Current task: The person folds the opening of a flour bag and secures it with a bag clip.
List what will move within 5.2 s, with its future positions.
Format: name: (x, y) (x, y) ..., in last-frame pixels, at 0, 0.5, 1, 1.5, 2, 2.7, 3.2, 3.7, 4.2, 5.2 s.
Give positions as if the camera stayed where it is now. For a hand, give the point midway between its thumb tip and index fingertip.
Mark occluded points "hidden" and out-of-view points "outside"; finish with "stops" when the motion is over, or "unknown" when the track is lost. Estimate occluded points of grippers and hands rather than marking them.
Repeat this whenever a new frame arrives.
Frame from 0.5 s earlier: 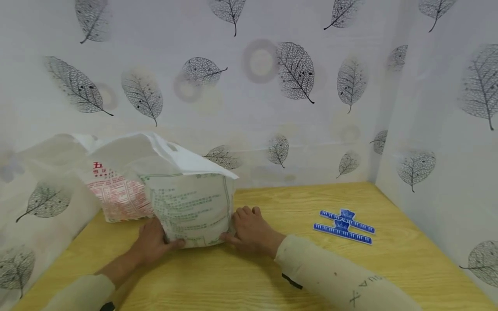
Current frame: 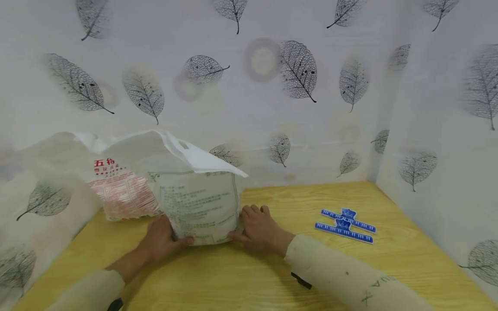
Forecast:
white flour bag with green print: (195, 191) (201, 190) (208, 188) (213, 186) (220, 186) (229, 185) (238, 184) (246, 184) stops
left hand: (190, 230) (196, 228) (200, 227) (204, 226) (209, 225) (216, 224) (223, 224) (230, 223) (228, 225) (208, 191)
right hand: (233, 226) (238, 223) (242, 221) (246, 221) (252, 220) (260, 220) (268, 223) (275, 223) (275, 223) (288, 206)

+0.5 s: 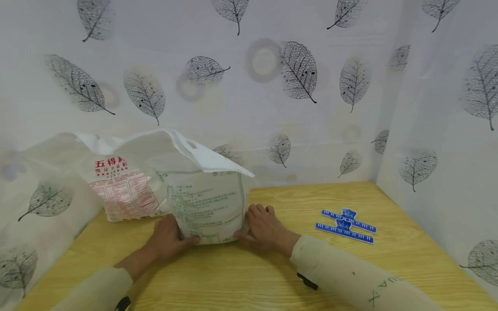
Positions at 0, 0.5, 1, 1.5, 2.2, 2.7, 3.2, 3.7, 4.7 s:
white flour bag with green print: (202, 190) (209, 188) (214, 187) (221, 186) (229, 185) (239, 185) (247, 184) stops
left hand: (196, 229) (201, 227) (205, 226) (210, 225) (217, 224) (223, 224) (230, 223) (229, 225) (208, 191)
right hand: (239, 224) (242, 221) (247, 221) (253, 220) (260, 221) (269, 223) (276, 223) (276, 223) (289, 206)

